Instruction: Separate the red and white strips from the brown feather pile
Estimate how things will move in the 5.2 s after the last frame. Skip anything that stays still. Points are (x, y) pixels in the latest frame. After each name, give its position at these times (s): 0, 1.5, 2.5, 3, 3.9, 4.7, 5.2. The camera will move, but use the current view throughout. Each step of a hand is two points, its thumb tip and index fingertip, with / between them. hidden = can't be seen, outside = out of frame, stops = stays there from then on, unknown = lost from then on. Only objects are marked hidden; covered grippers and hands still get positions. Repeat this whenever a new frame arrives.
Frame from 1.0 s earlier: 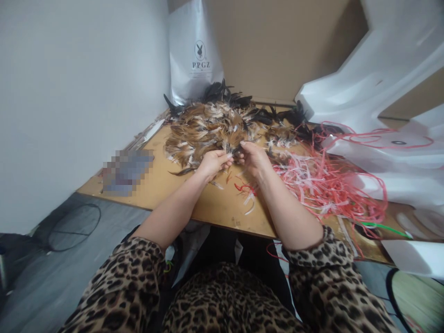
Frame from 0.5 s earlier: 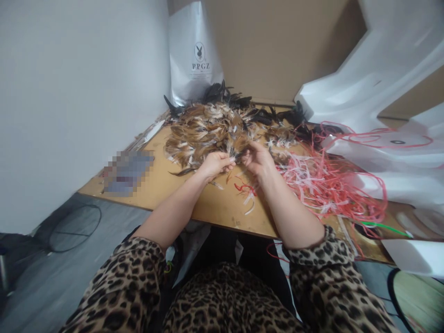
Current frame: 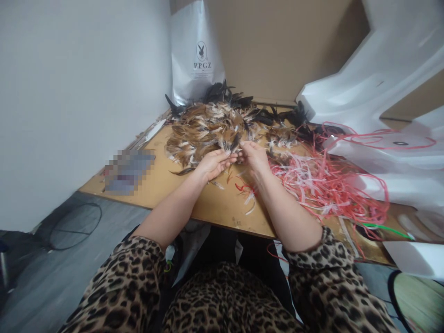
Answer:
right hand: (240, 141)/(241, 146) (236, 150)/(236, 150) (242, 148)/(237, 147) (238, 150)/(234, 149) (234, 145)/(235, 149) (232, 148)/(238, 155) (233, 149)/(238, 156)

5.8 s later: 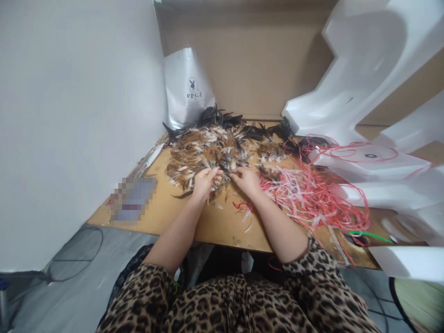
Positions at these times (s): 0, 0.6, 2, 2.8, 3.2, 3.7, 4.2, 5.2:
left hand: (219, 169)/(219, 170) (221, 172)/(223, 173) (226, 175)/(228, 174) (227, 176)/(226, 177) (228, 177)/(229, 179) (221, 170)/(223, 172) (219, 170)/(221, 171) (225, 176)/(226, 179)
right hand: (232, 175)/(232, 175) (246, 166)/(246, 168) (233, 169)/(235, 172) (229, 170)/(231, 173) (227, 172)/(230, 175) (238, 167)/(238, 168) (234, 176)/(233, 177) (234, 178)/(233, 179)

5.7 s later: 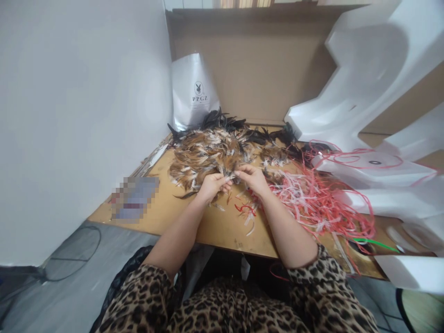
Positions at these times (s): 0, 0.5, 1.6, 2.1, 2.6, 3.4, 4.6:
small bunch of brown feathers: (229, 166) (228, 166) (230, 165) (229, 165) (231, 168) (236, 169) (237, 172)
right hand: (236, 173)/(237, 173) (230, 176)/(234, 177) (229, 178)/(232, 181) (227, 178)/(232, 183) (259, 156)/(258, 157) (255, 186)/(251, 187) (247, 193)/(247, 193)

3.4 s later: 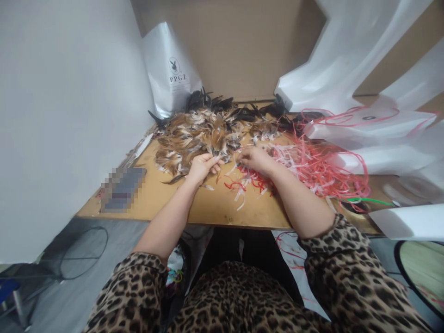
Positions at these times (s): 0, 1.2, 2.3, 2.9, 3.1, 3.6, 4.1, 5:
small bunch of brown feathers: (218, 143) (219, 146) (220, 150) (217, 147) (220, 149) (221, 149) (223, 159) (220, 154)
left hand: (221, 157)/(221, 161) (216, 157)/(218, 157) (221, 163)/(223, 163) (218, 159)/(219, 161) (221, 162)/(224, 163) (223, 162)/(223, 165) (233, 181)/(230, 185) (221, 163)/(222, 165)
right hand: (242, 161)/(239, 162) (233, 167)/(232, 168) (227, 163)/(225, 161) (233, 162)/(232, 165) (230, 162)/(228, 166) (233, 159)/(231, 162) (224, 171)/(226, 173) (223, 166)/(223, 168)

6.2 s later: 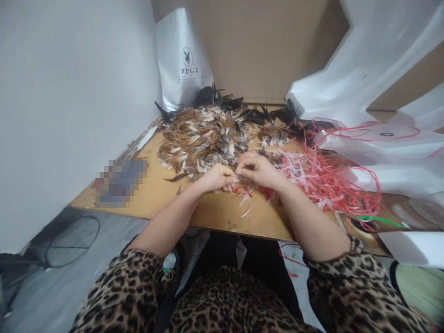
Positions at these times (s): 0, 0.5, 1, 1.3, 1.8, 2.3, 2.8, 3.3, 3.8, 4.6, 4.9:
small bunch of brown feathers: (243, 166) (243, 156) (240, 158) (240, 156) (240, 154) (239, 160) stops
left hand: (239, 181)/(236, 186) (239, 170)/(237, 173) (238, 173)/(235, 174) (234, 166)/(233, 171) (236, 164)/(238, 166) (237, 172)/(236, 170) (237, 173)/(235, 172) (237, 171)/(234, 171) (233, 170)/(231, 169) (236, 174)/(234, 170) (237, 174)/(233, 169)
right hand: (237, 172)/(238, 175) (237, 166)/(239, 167) (239, 163)/(242, 165) (238, 165)/(241, 166) (239, 164)/(241, 165) (237, 169)/(238, 172) (234, 169)/(236, 172) (239, 169)/(234, 167) (237, 171)/(235, 173) (238, 170)/(234, 169) (238, 174)/(232, 174)

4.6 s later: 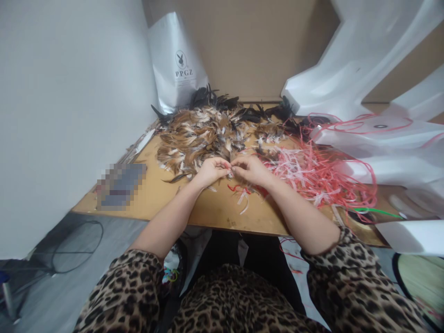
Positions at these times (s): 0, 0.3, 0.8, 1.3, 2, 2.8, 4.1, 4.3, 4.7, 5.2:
left hand: (233, 172)/(230, 168) (233, 172)/(230, 168) (230, 172)/(234, 168) (230, 172)/(234, 167) (227, 165)/(226, 162) (232, 166)/(226, 164) (234, 168)/(233, 168) (234, 166)/(232, 166) stops
right hand: (234, 169)/(230, 168) (234, 172)/(229, 172) (233, 172)/(233, 175) (233, 173)/(232, 175) (238, 168)/(238, 167) stops

